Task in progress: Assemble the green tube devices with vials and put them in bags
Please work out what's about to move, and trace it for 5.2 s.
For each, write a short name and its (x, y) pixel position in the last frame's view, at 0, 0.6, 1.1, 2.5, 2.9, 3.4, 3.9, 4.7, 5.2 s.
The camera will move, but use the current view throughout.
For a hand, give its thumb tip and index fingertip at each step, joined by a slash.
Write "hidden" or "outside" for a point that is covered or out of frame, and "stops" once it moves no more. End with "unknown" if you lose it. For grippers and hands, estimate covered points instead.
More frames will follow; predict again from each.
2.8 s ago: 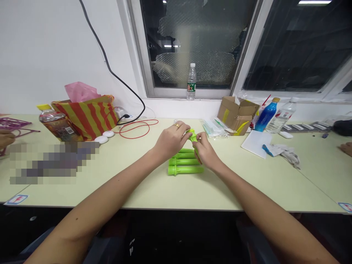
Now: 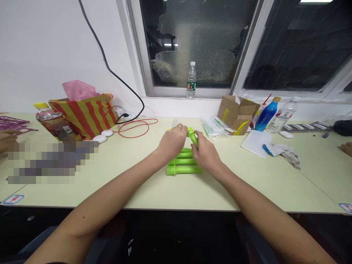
left hand: (184, 134)/(184, 135) (185, 136)/(182, 138) (188, 133)/(187, 133) (185, 132)/(186, 134) (186, 132)/(186, 134) (183, 127)/(183, 126) (191, 136)/(193, 132) (190, 140)/(191, 136) (186, 138)/(189, 133)
right hand: (194, 145)/(194, 132) (193, 147)/(191, 134) (192, 143)/(192, 131) (197, 144)/(195, 139) (198, 145)/(195, 138) (194, 143)/(195, 136) (192, 143)/(195, 143) stops

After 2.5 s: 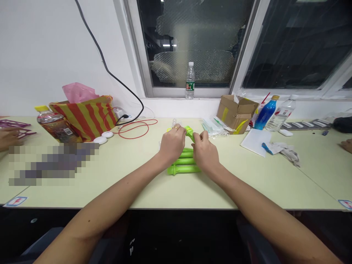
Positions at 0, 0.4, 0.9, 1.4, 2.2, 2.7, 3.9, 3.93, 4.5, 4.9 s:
left hand: (184, 132)/(185, 134) (185, 131)/(185, 134) (182, 127)/(182, 126) (190, 136)/(192, 131) (189, 140)/(190, 136) (186, 138)/(188, 133) (189, 139)/(190, 134) (189, 139)/(190, 134) (191, 140)/(193, 136) (188, 136)/(189, 132)

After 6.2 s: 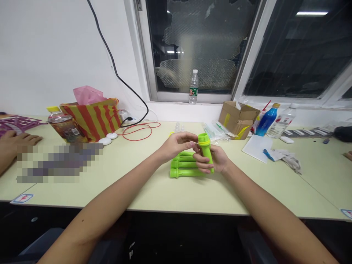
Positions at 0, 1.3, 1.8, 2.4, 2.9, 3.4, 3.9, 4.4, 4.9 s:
green plastic tube: (207, 153) (203, 147) (202, 150) (200, 150) (199, 152) (202, 152) (209, 161) (204, 153) (209, 154)
white insert with red button: hidden (188, 142) (190, 145) (189, 144) (187, 146) (190, 149) (194, 149) (205, 130) (207, 133)
left hand: (195, 143)/(198, 139) (183, 140)/(181, 137) (190, 144)/(188, 141) (189, 140)/(188, 141) (186, 137)/(180, 151) (185, 150)/(188, 152) (188, 148)/(194, 148) (170, 135)/(173, 130) (177, 142)/(175, 138)
right hand: (200, 145)/(199, 151) (196, 148)/(198, 147) (195, 151)/(197, 149) (192, 150)/(195, 149) (191, 153)/(192, 148) (193, 153)/(198, 157) (200, 147)/(194, 159) (209, 136)/(200, 142) (211, 132)/(201, 146)

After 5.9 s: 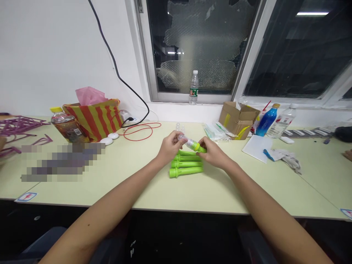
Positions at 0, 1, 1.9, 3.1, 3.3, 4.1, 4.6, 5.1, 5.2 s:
green plastic tube: (203, 150) (201, 149) (201, 149) (196, 147) (199, 147) (198, 145) (196, 156) (195, 150) (195, 150)
white insert with red button: (190, 144) (187, 145) (188, 146) (187, 133) (187, 133) (188, 134) hidden hidden hidden
clear plastic vial: (186, 141) (185, 144) (186, 145) (186, 132) (191, 132) (188, 131) (190, 138) (190, 133) (190, 134)
left hand: (187, 140)/(183, 137) (183, 136)/(179, 145) (186, 138)/(181, 147) (188, 110)/(186, 122) (195, 109)/(189, 123) (188, 111)/(186, 122) (199, 115)/(188, 129) stops
right hand: (198, 153)/(199, 147) (197, 150)/(195, 150) (196, 150)/(194, 147) (191, 145)/(191, 147) (194, 144)/(197, 150) (193, 143)/(195, 144) (184, 156)/(196, 160) (188, 148)/(193, 153) (188, 148)/(193, 153)

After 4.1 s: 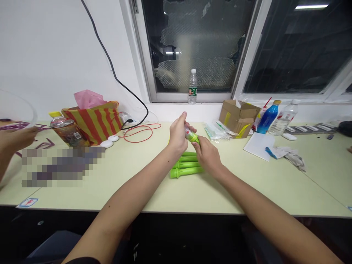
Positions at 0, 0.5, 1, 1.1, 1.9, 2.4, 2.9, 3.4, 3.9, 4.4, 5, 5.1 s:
green plastic tube: (199, 145) (196, 157) (196, 151) (196, 151) (195, 155) (186, 150) (165, 158) (169, 159) (172, 162) (168, 152) (164, 150) (163, 149)
white insert with red button: (188, 134) hidden hidden hidden (191, 137) (180, 125) (162, 130) (165, 133) (170, 137) (163, 128) (156, 126) (155, 125)
clear plastic vial: (187, 132) (189, 139) (189, 134) (189, 135) (191, 134) (179, 123) (162, 128) (165, 130) (169, 133) (163, 126) (156, 125) (155, 124)
clear plastic bag with green print: hidden hidden hidden hidden hidden (220, 129) (221, 128) (221, 128) (218, 124) (185, 124) (182, 125) (182, 125)
left hand: (187, 111)/(185, 123) (198, 115)/(188, 130) (197, 114)/(191, 127) (197, 115)/(189, 129) (204, 121)/(196, 126) (182, 128)/(184, 123) (162, 127)/(166, 130) (167, 129)/(168, 133) (174, 134)/(174, 137) (175, 127)/(169, 124) (168, 122)/(162, 116) (168, 122)/(162, 114)
right hand: (193, 143)/(195, 145) (185, 157)/(197, 160) (188, 148)/(193, 153) (189, 149)/(194, 154) (185, 150)/(194, 155) (193, 144)/(189, 143) (226, 131)/(228, 126) (229, 134)/(228, 131) (235, 131)/(232, 131) (214, 136)/(211, 135) (210, 142)/(207, 143) (211, 142)/(207, 143)

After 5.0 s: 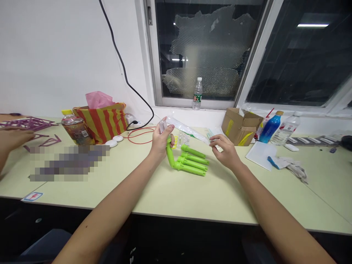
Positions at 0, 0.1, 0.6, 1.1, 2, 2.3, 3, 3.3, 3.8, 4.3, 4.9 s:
green plastic tube: (169, 153) (168, 152) (175, 157) (180, 157) (168, 159) (172, 153) (182, 135) (186, 137) (197, 141) (199, 144) (200, 141)
white insert with red button: (163, 129) (162, 128) (173, 130) (190, 133) (177, 133) (176, 132) (165, 119) (171, 118) (184, 125) (186, 128) (187, 126)
clear plastic vial: (163, 128) (162, 127) (173, 129) (191, 132) (178, 131) (177, 130) (160, 116) (168, 116) (181, 121) (184, 125) (184, 123)
clear plastic bag with green print: (188, 130) (188, 130) (196, 138) (215, 152) (214, 152) (212, 152) (213, 154) (212, 155) (214, 153) stops
left hand: (175, 126)/(169, 120) (175, 126)/(169, 118) (185, 132)/(183, 125) (199, 138)/(190, 123) (186, 137)/(183, 139) (186, 134)/(181, 136) (168, 112)/(168, 116) (170, 112)/(176, 116) (185, 122)/(187, 120) (188, 126)/(188, 125) (188, 125)/(188, 124)
right hand: (214, 147)/(211, 148) (214, 148)/(210, 149) (199, 150)/(202, 132) (198, 148)/(204, 138) (200, 155)/(206, 146) (200, 156)/(206, 148) stops

